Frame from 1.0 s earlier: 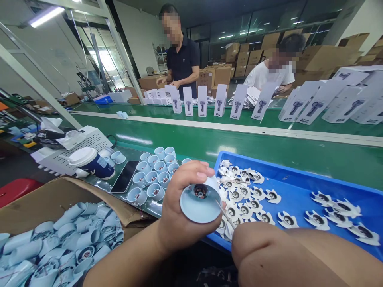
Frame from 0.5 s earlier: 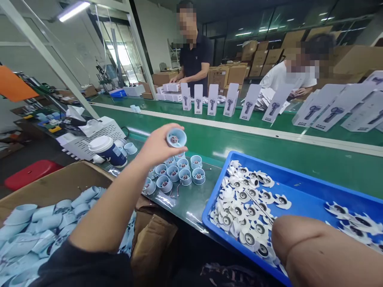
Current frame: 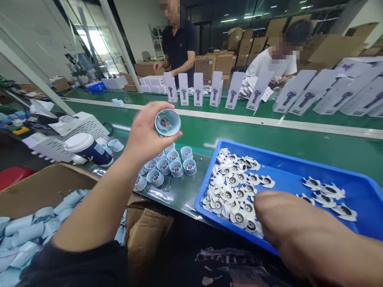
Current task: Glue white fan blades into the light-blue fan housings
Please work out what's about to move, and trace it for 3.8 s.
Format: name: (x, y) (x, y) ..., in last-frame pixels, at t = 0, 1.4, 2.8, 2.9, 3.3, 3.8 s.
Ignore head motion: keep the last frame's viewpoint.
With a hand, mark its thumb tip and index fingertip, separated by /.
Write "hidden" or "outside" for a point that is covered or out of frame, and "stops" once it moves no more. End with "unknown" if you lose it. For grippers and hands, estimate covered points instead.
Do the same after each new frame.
light-blue fan housing: (168, 123) (307, 218) (277, 206) (278, 206) (282, 207) (283, 210)
white fan blade: hidden (308, 202) (308, 202) (308, 202) (308, 200) (311, 221)
left hand: (182, 130)/(174, 115) (321, 230)/(318, 204) (282, 216)/(279, 194) (284, 215)/(283, 196) (290, 217)/(295, 193) (293, 219)/(295, 201)

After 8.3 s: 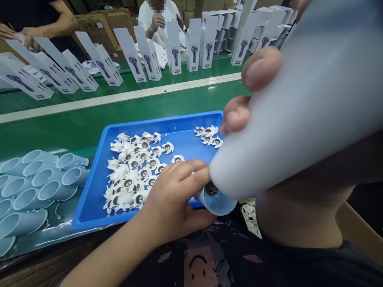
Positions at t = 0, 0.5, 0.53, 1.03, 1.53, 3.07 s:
light-blue fan housing: (218, 198) (213, 189) (207, 187) (105, 179) (57, 200) (113, 195)
left hand: (211, 201)/(223, 179) (203, 197)/(212, 169) (197, 196)/(204, 166) (11, 204)/(101, 149) outside/(42, 181) (88, 223)/(96, 185)

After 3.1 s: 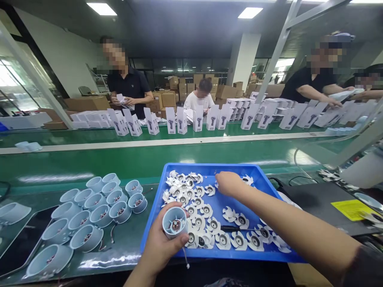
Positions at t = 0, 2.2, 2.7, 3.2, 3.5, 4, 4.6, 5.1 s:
light-blue fan housing: (175, 222) (181, 160) stops
light-blue fan housing: hidden hidden (132, 145) (267, 224) (283, 239) (269, 237) (185, 201) (181, 198)
white glue bottle with green cap: (365, 166) hidden hidden (344, 170) (331, 177) (330, 183) (329, 191) (329, 191)
white fan blade: hidden (232, 213) (232, 213) (232, 213) (232, 213) (232, 213) (230, 212) (222, 209)
left hand: (189, 234)/(179, 206) (139, 179)/(134, 177) (135, 146)/(125, 137) (267, 247)/(260, 208) (294, 256)/(277, 235) (274, 262)/(260, 218) (193, 206)/(182, 194) (189, 204)/(179, 186)

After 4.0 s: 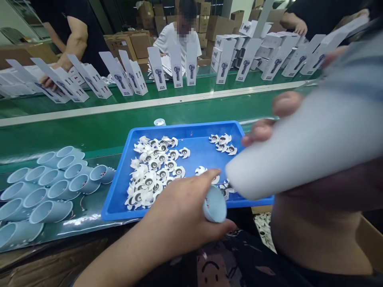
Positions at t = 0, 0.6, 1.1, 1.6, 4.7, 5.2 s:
light-blue fan housing: (214, 204) (140, 176) (142, 169) (166, 194) (144, 127) (144, 127)
light-blue fan housing: hidden hidden hidden hidden (218, 214) (214, 205)
white glue bottle with green cap: (303, 135) (299, 144) (299, 144) (299, 144) hidden hidden
white fan blade: (201, 171) (198, 174) (188, 172) (169, 192) hidden hidden
left hand: (223, 218)/(218, 180) (154, 174)/(142, 163) (148, 172)/(137, 155) (176, 194)/(169, 177) (238, 228)/(226, 205) (227, 232)/(224, 184)

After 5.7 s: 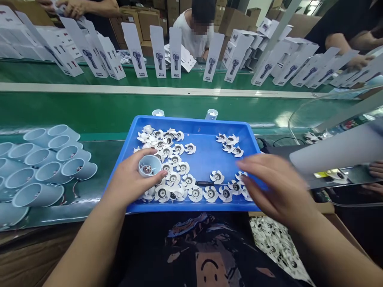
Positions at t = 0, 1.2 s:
light-blue fan housing: (150, 167) (158, 183)
white fan blade: (217, 177) (167, 184)
left hand: (164, 170)/(157, 155) (163, 192)/(164, 168)
right hand: (233, 176)/(227, 162) (175, 187)/(166, 179)

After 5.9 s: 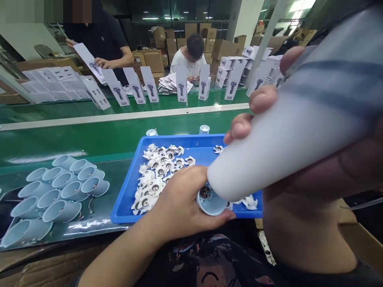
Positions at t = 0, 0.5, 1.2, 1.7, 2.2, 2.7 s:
light-blue fan housing: (211, 200) (197, 201) (143, 179) (144, 181) (138, 179) (158, 198)
white glue bottle with green cap: (299, 128) (294, 140) (286, 161) stops
white fan blade: hidden hidden hidden (195, 184) (188, 179) (177, 190)
left hand: (234, 212)/(218, 187) (208, 218)/(203, 174) (157, 181)/(149, 169) (157, 185)/(152, 173) (153, 183)/(137, 167) (171, 201)/(160, 182)

